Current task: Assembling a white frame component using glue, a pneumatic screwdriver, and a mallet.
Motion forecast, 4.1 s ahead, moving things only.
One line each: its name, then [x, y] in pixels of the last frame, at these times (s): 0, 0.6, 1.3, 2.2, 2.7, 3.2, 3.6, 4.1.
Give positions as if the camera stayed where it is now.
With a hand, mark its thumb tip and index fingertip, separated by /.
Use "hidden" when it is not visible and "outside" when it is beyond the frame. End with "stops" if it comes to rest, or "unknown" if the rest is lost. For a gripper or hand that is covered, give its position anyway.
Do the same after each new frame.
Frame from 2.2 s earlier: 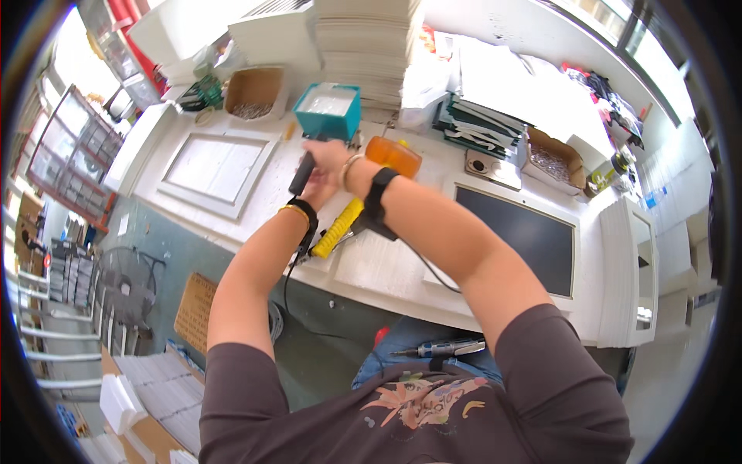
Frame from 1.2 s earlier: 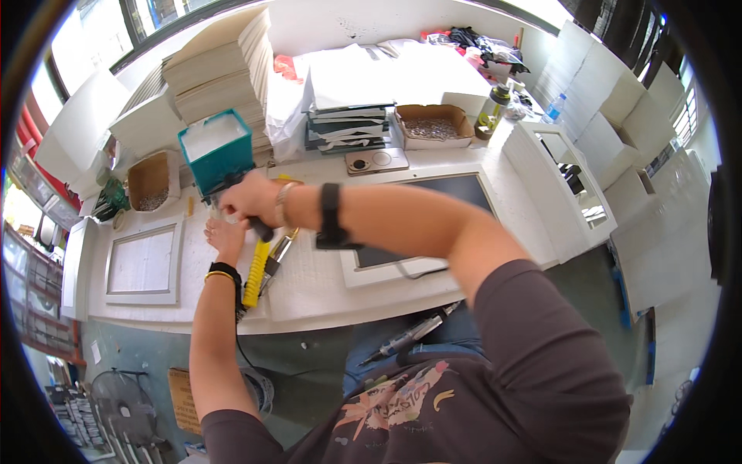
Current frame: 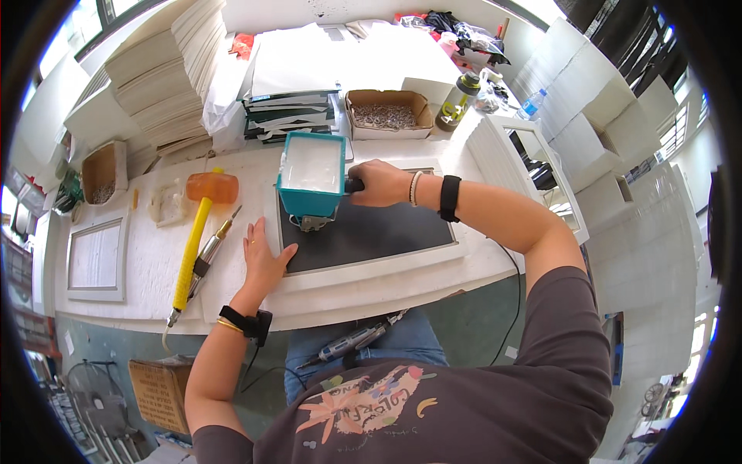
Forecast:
teal glue roller with black handle: [312, 186] [332, 160] [389, 161] [326, 199] [374, 196] [454, 193] [460, 190] [324, 155]
left hand: [292, 247]/[260, 220] [297, 242]/[263, 213] [289, 243]/[263, 216] [268, 233]/[259, 216] [267, 232]/[252, 209] [264, 233]/[252, 211] [265, 233]/[256, 213] [321, 255]/[327, 247]
right hand: [355, 196]/[357, 184] [360, 176]/[361, 170] [413, 164]/[413, 161] [360, 206]/[364, 201] [402, 204]/[399, 199] [482, 202]/[476, 194] [489, 217]/[479, 197] [334, 221]/[357, 220]

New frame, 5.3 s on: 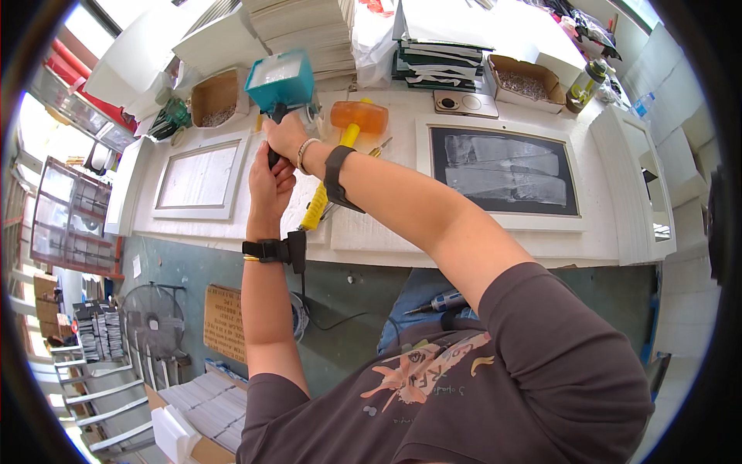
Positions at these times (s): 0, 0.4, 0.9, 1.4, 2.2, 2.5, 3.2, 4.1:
teal glue roller with black handle: [282, 89] [286, 94] [300, 92] stops
white backing board: hidden hidden outside outside outside outside outside [522, 170]
left hand: [265, 142]/[273, 155] [271, 145]/[282, 159] [278, 44]/[277, 56] outside outside outside outside [414, 146]/[406, 135]
right hand: [266, 121]/[277, 125] [273, 123]/[289, 131] [548, 100]/[547, 146] [616, 229]/[611, 253] [571, 225]/[572, 247] [567, 229]/[566, 252] [609, 177]/[593, 167] [602, 184]/[597, 173]

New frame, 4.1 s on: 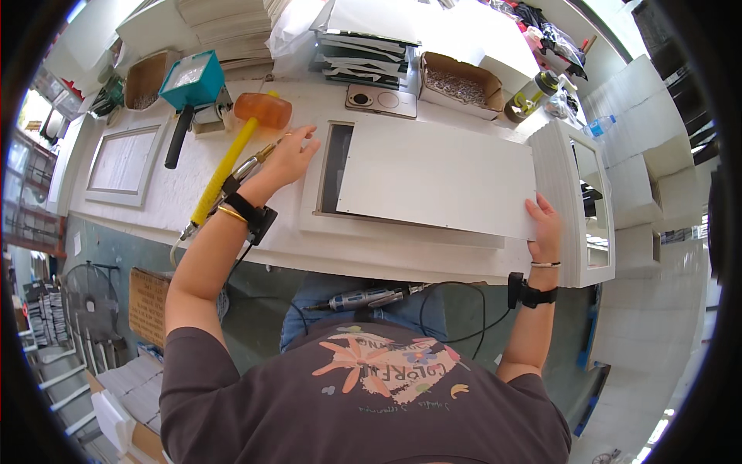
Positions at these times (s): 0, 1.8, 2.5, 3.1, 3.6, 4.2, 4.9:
white backing board: [436, 176] [409, 179] [410, 184] [407, 183] [406, 180] [409, 173] [409, 173]
blue and silver pneumatic screwdriver: [366, 299] [366, 299] [366, 299] [366, 299] [366, 299] [375, 295] [543, 301]
left hand: [316, 143]/[313, 130] [318, 193]/[330, 138] [319, 197]/[331, 140] [323, 179]/[347, 126] [340, 201]/[343, 184] [355, 313]/[351, 295] [506, 302]/[499, 288]
right hand: [529, 201]/[526, 189] [469, 213]/[495, 186] [472, 216]/[484, 193] [467, 195]/[477, 152] [466, 192]/[475, 156] [459, 281]/[461, 287] [548, 330]/[547, 296]

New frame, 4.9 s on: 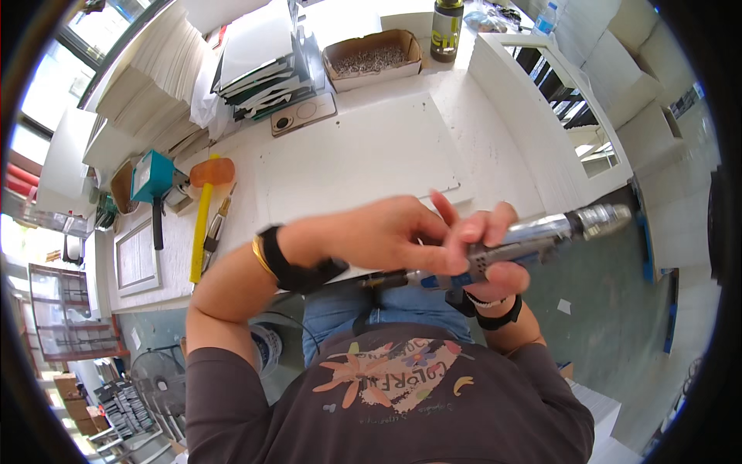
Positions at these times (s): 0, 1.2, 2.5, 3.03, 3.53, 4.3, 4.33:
blue and silver pneumatic screwdriver: [510, 245] [484, 212] [463, 167] [325, 189] [330, 167] [322, 150] [322, 150]
small metal screw: hidden hidden hidden [291, 212] [263, 211] [250, 215] [249, 215]
left hand: [446, 264]/[446, 249] [378, 71]/[377, 72] [314, 147]/[329, 157] [280, 209]/[295, 208] [275, 207]/[289, 207] [253, 196]/[262, 187] [252, 195]/[260, 184]
right hand: [505, 285]/[491, 240] [444, 227]/[453, 204] [407, 182]/[431, 140] [280, 205]/[287, 162] [297, 173]/[298, 127] [296, 151]/[294, 118] [293, 151]/[291, 120]

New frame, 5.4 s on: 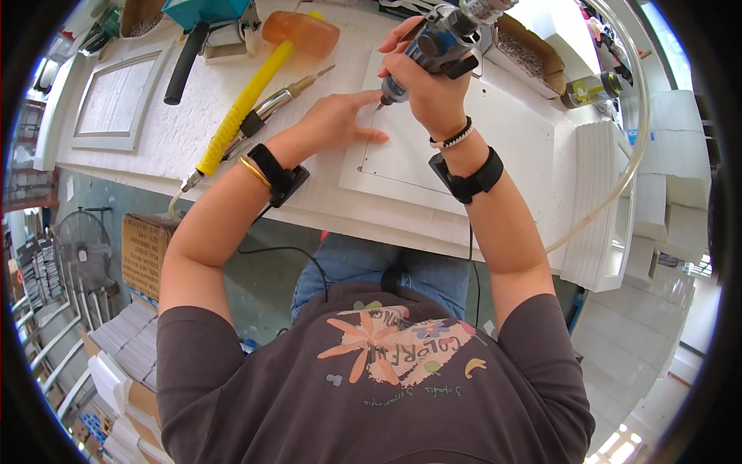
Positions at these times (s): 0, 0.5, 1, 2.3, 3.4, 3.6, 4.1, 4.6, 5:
blue and silver pneumatic screwdriver: [435, 46] [426, 41] [434, 44] [612, 271] [615, 236] [613, 230] [612, 186] [601, 169] [598, 167]
small metal screw: hidden hidden hidden [496, 174] [561, 194] [560, 192] [556, 180] [553, 179] [550, 179]
left hand: [383, 141]/[379, 99] [383, 141]/[377, 102] [370, 117]/[355, 89] [518, 171]/[526, 183] [528, 163]/[529, 117] [524, 173]/[525, 120] [520, 185]/[527, 123] stops
right hand: [396, 56]/[395, 42] [383, 58]/[386, 44] [392, 52]/[391, 33] [597, 253]/[620, 250] [609, 217]/[623, 215] [606, 211]/[619, 209] [598, 171]/[601, 170] [588, 157]/[591, 155] [587, 155]/[588, 153]

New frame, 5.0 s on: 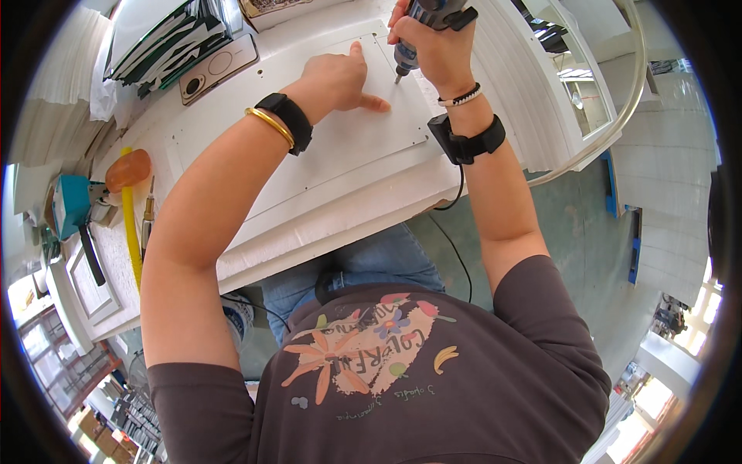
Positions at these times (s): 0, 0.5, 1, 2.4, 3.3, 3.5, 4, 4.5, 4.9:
blue and silver pneumatic screwdriver: [431, 17] [440, 14] [541, 105] [545, 140] [515, 116] [510, 105] [497, 88] [482, 71] [487, 63]
handful of small screws: hidden [336, 96] [358, 115] hidden hidden hidden hidden hidden hidden
small metal screw: hidden hidden hidden [385, 110] [414, 136] [418, 128] stops
left hand: [384, 113]/[349, 44] [352, 73]/[362, 82] [364, 85]/[381, 91] [381, 96]/[393, 119] [397, 143]/[385, 123] [401, 148]/[401, 106] stops
right hand: [400, 18]/[399, 16] [403, 19]/[402, 9] [483, 98]/[511, 61] [530, 128]/[558, 98] [476, 110]/[484, 94] [465, 102]/[468, 95] [451, 93]/[453, 86] [440, 83]/[441, 71] [450, 74]/[449, 58]

